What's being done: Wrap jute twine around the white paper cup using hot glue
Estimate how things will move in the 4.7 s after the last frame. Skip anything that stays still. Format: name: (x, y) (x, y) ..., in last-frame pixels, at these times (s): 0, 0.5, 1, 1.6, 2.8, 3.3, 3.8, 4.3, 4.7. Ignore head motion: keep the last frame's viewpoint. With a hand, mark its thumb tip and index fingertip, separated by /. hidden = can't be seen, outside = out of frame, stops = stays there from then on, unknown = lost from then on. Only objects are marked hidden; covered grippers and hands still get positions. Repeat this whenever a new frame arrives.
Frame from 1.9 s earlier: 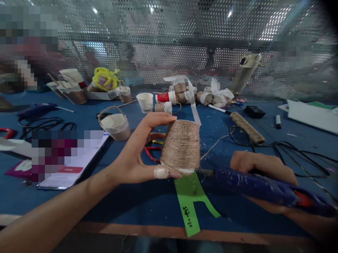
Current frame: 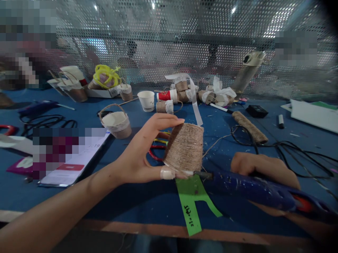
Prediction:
twine-wrapped paper cup: (185, 149) (186, 150) (184, 145) (181, 142) (182, 147) (184, 149) (182, 143) (180, 135) (192, 145)
blue hot glue gun: hidden (260, 193) (266, 188) (267, 188) (265, 191) (259, 195) (266, 190) (258, 178) (260, 150)
left hand: (180, 181)/(184, 123) (184, 183)/(190, 127) (180, 179)/(183, 119) (170, 183)/(172, 114) (180, 179)/(187, 118) (183, 180)/(193, 124) (176, 179)/(180, 114) (170, 171)/(173, 109) (183, 174)/(182, 120)

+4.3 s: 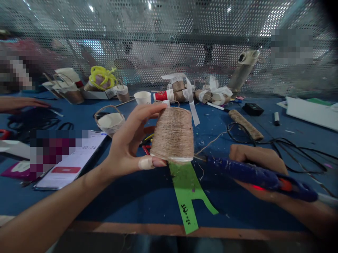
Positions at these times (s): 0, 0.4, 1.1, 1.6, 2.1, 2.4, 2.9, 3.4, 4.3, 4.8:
twine-wrapped paper cup: (173, 135) (187, 144) (185, 141) (188, 145) (191, 149) (193, 151) (201, 157) (199, 156) (193, 153) (159, 109)
blue hot glue gun: (252, 175) (253, 147) (265, 145) (253, 145) (244, 144) (239, 142) (238, 140) (235, 143) (242, 147) (253, 146)
jute twine spool: (246, 126) (246, 126) (246, 126) (246, 126) (246, 126) (246, 126) (246, 126) (246, 126) (246, 126) (255, 125)
left hand: (164, 171)/(166, 109) (178, 173)/(176, 120) (181, 168)/(181, 119) (178, 177)/(177, 122) (184, 185)/(179, 125) (188, 183)/(184, 128) (191, 185)/(197, 134) (201, 188)/(203, 137) (189, 180)/(193, 130) (158, 123)/(148, 97)
right hand: (230, 174)/(249, 175) (220, 165)/(220, 153) (225, 158)/(236, 163) (220, 158)/(227, 164) (217, 159)/(225, 159) (214, 157)/(221, 156) (216, 153)/(215, 146) (206, 156)/(209, 143) (209, 160)/(211, 137) (218, 150)/(219, 148)

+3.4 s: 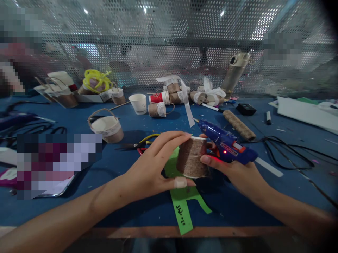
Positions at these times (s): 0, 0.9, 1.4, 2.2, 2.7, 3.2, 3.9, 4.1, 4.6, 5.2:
twine-wrapped paper cup: (192, 157) (186, 154) (151, 112) (171, 139) (170, 140) (171, 141) (171, 142) (172, 143) (174, 145) (171, 142)
blue hot glue gun: (226, 143) (232, 147) (243, 145) (248, 179) (248, 179) (246, 182) stops
left hand: (195, 189)/(195, 138) (183, 182)/(185, 132) (150, 126)/(140, 101) (170, 167)/(167, 116) (167, 168)/(165, 117) (168, 168)/(167, 119) (170, 168)/(170, 120) (169, 169)/(171, 121) (173, 171)/(174, 123) (172, 168)/(170, 120)
right hand: (199, 156)/(202, 144) (202, 160)/(204, 138) (210, 151)/(212, 148) (228, 181)/(237, 183) (226, 172)/(243, 179) (226, 169)/(241, 178) (227, 166)/(241, 181) (226, 166)/(240, 181) (228, 166)/(240, 181) (226, 174)/(242, 181)

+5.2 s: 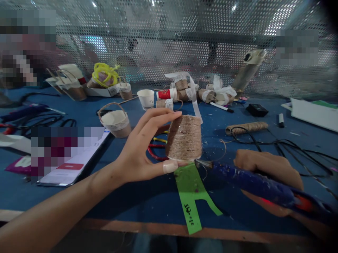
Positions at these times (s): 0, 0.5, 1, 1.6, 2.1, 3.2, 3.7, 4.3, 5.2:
twine-wrapped paper cup: (184, 138) (184, 139) (184, 137) (182, 136) (179, 130) (189, 139) (194, 142) (195, 145) (206, 152)
blue hot glue gun: (264, 186) (262, 188) (264, 187) (261, 182) (254, 169) (264, 155) (258, 150) (247, 147) (245, 137)
left hand: (184, 166)/(185, 116) (187, 167)/(187, 117) (185, 167)/(184, 116) (178, 170)/(176, 113) (171, 165)/(169, 107) (187, 163)/(183, 121) (189, 168)/(182, 123) (191, 174)/(184, 124) (198, 184)/(206, 132)
right hand: (239, 176)/(258, 184) (237, 171)/(257, 184) (238, 173)/(257, 184) (236, 177)/(255, 181) (234, 172)/(250, 176) (221, 160)/(229, 159) (220, 155)/(227, 160) (216, 157)/(224, 162) (218, 152)/(213, 136)

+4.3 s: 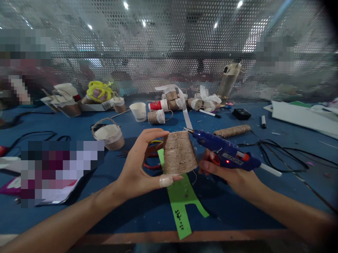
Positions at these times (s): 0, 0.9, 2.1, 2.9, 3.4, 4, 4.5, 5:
twine-wrapped paper cup: (180, 153) (190, 158) (179, 150) (174, 152) (171, 152) (172, 153) (171, 153) (172, 150)
blue hot glue gun: (224, 150) (223, 142) (230, 153) (246, 180) (248, 182) (245, 186) (249, 185) (254, 166)
left hand: (178, 180)/(168, 135) (184, 189)/(186, 141) (173, 172)/(173, 133) (163, 178)/(164, 130) (160, 178)/(162, 129) (164, 179)/(168, 132) (159, 180)/(161, 131) (161, 179)/(163, 130)
right hand: (200, 162)/(208, 166) (201, 158)/(197, 143) (201, 167)/(202, 151) (238, 187)/(238, 181) (226, 169)/(242, 178) (222, 169)/(239, 182) (227, 170)/(241, 179) (226, 164)/(234, 169)

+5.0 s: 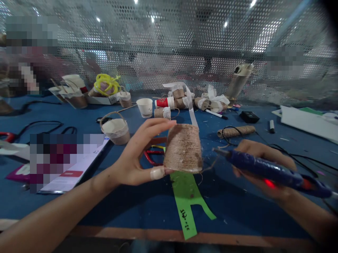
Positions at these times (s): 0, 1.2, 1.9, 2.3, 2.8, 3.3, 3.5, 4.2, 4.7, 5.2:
twine-wrapped paper cup: (183, 148) (186, 147) (187, 151) (188, 151) (190, 153) (199, 166) (200, 161) (190, 152) (190, 151) (202, 155)
blue hot glue gun: (269, 171) (242, 171) (258, 157) (251, 155) (241, 154) (231, 146) (234, 146) (242, 154) (256, 160) (240, 145)
left hand: (171, 176)/(175, 127) (182, 172)/(184, 134) (181, 175)/(185, 138) (182, 179)/(183, 137) (185, 180)/(184, 138) (192, 195)/(203, 153) (194, 201)/(204, 149) (183, 176)/(183, 136) (183, 177)/(185, 133) (188, 192)/(201, 153)
right hand: (237, 166)/(246, 172) (211, 174)/(219, 166) (218, 164)/(224, 161) (214, 163)/(218, 164) (211, 163)/(213, 164) (210, 166)/(205, 145) (210, 162)/(207, 146) (212, 160)/(214, 145) (214, 168)/(220, 149) (211, 160)/(212, 143)

